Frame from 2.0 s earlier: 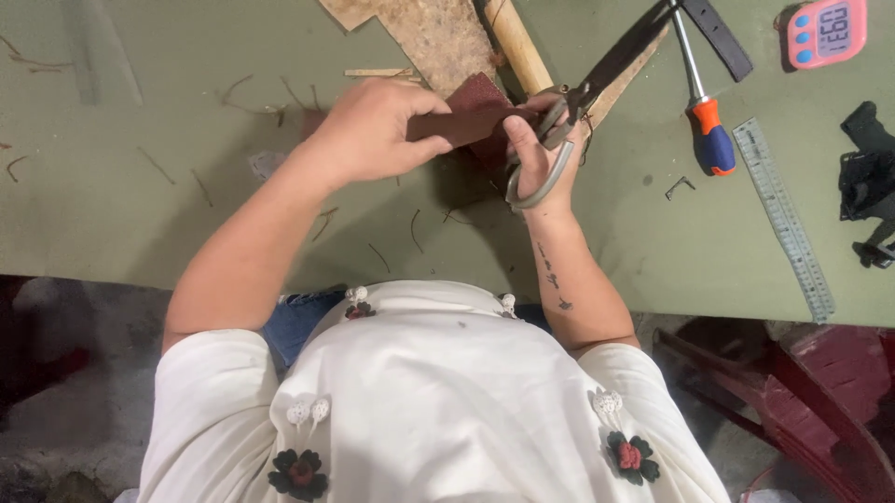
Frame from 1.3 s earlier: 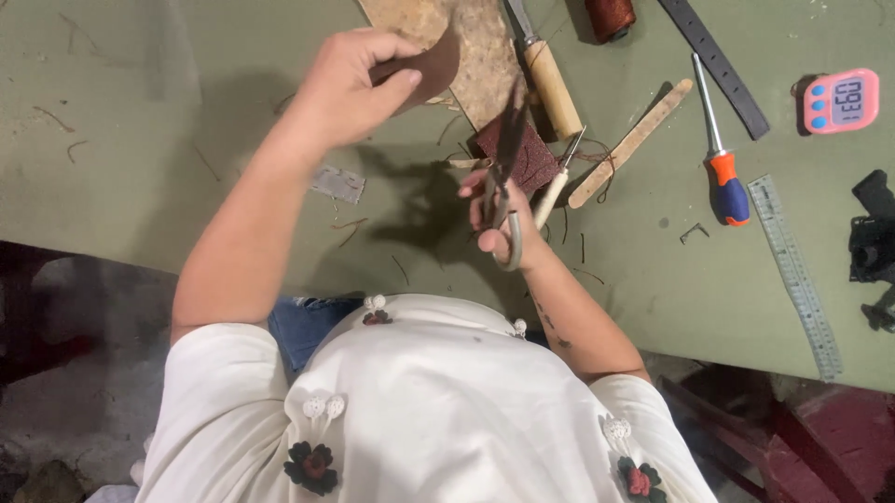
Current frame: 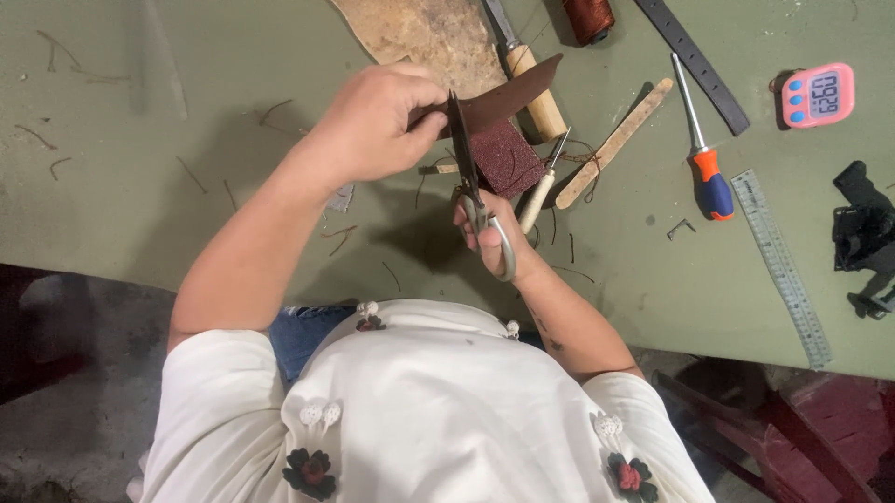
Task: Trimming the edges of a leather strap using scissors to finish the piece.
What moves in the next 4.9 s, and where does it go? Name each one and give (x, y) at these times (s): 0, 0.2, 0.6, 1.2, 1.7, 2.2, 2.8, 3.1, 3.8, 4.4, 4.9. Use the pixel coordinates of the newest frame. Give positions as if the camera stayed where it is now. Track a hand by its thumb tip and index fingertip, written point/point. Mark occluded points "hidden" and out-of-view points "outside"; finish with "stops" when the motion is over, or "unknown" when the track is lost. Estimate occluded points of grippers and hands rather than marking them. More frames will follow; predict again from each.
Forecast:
large metal scissors: (473, 196) (473, 197) (468, 195) (469, 196) (476, 189) (463, 191) (469, 191) (528, 164) (564, 145) stops
brown leather strap: (482, 106) (483, 106) (472, 104) (468, 103) (463, 76) (459, 89) (469, 107) (423, 100) (482, 164) stops
left hand: (441, 116)/(417, 132) (441, 114)/(418, 131) (432, 113)/(405, 133) (430, 118)/(411, 141) (400, 94)/(410, 102) (417, 97)/(436, 76) (427, 108)/(440, 113) (404, 104)/(413, 108) (479, 168)/(482, 168) stops
right hand: (501, 237)/(461, 229) (502, 236)/(463, 228) (494, 243)/(460, 227) (495, 240)/(463, 228) (504, 240)/(453, 212) (495, 236)/(448, 218) (501, 240)/(449, 215) (522, 214)/(484, 189) (503, 164)/(516, 157) stops

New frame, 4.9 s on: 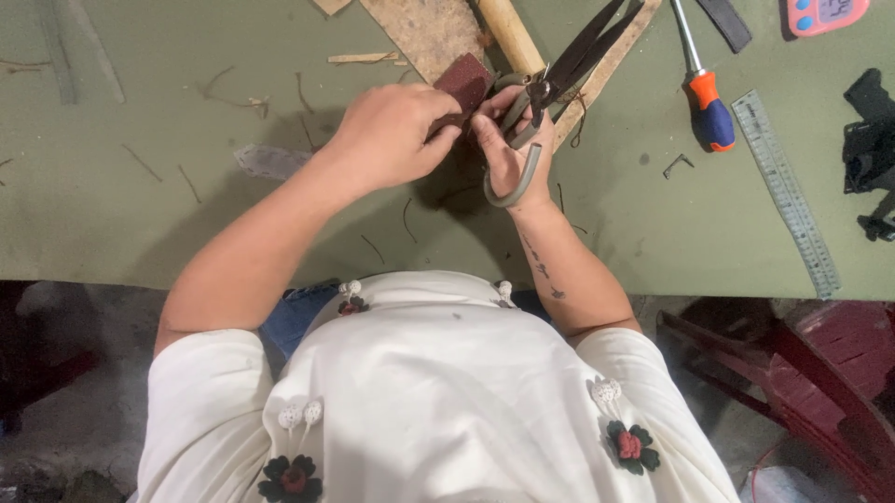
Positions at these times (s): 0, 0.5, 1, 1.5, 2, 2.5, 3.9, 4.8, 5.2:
large metal scissors: (540, 91) (588, 78) (581, 66) (595, 77) (427, 159) (430, 157) (436, 156) (435, 154) (450, 143)
brown leather strap: (449, 120) (446, 104) (448, 113) (395, 40) (365, 40) (385, 50) (376, 23) (411, 58) (406, 66)
left hand: (453, 127)/(456, 118) (429, 115)/(432, 101) (422, 129)/(427, 114) (341, 59)/(354, 64) (352, 66)/(370, 41) (365, 73)/(382, 61) (347, 53)/(325, 67) (370, 71)/(378, 86) (358, 71)/(362, 90)
right hand: (477, 115)/(492, 110) (515, 91)/(525, 90) (508, 85)/(530, 83) (535, 98)/(538, 84) (461, 224)/(411, 187) (468, 210)/(415, 189) (472, 211)/(427, 187) (472, 209)/(425, 189) (475, 173)/(436, 169)

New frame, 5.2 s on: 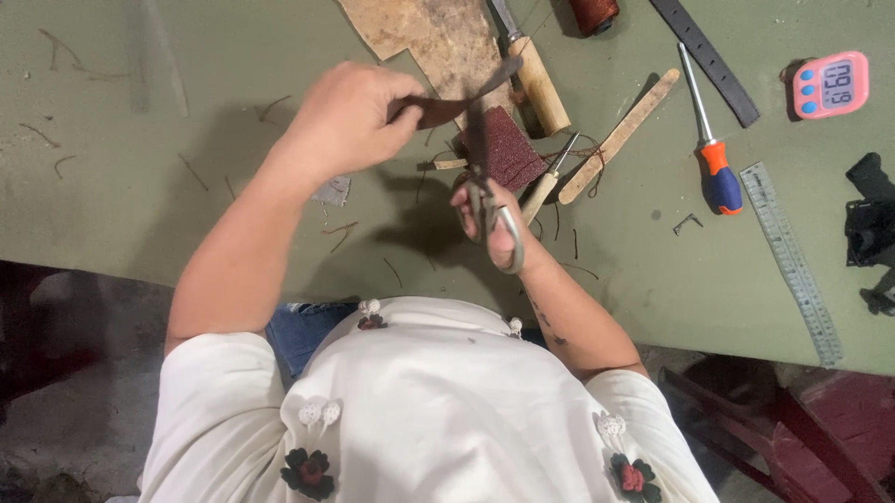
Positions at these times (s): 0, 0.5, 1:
large metal scissors: (480, 179) (559, 144) (572, 145)
brown leather strap: (450, 108) (489, 138) (502, 143)
left hand: (407, 108)/(408, 124) (466, 156)/(472, 151) (487, 170)/(479, 167)
right hand: (501, 207)/(463, 201) (500, 165)/(511, 155) (503, 160)/(524, 149)

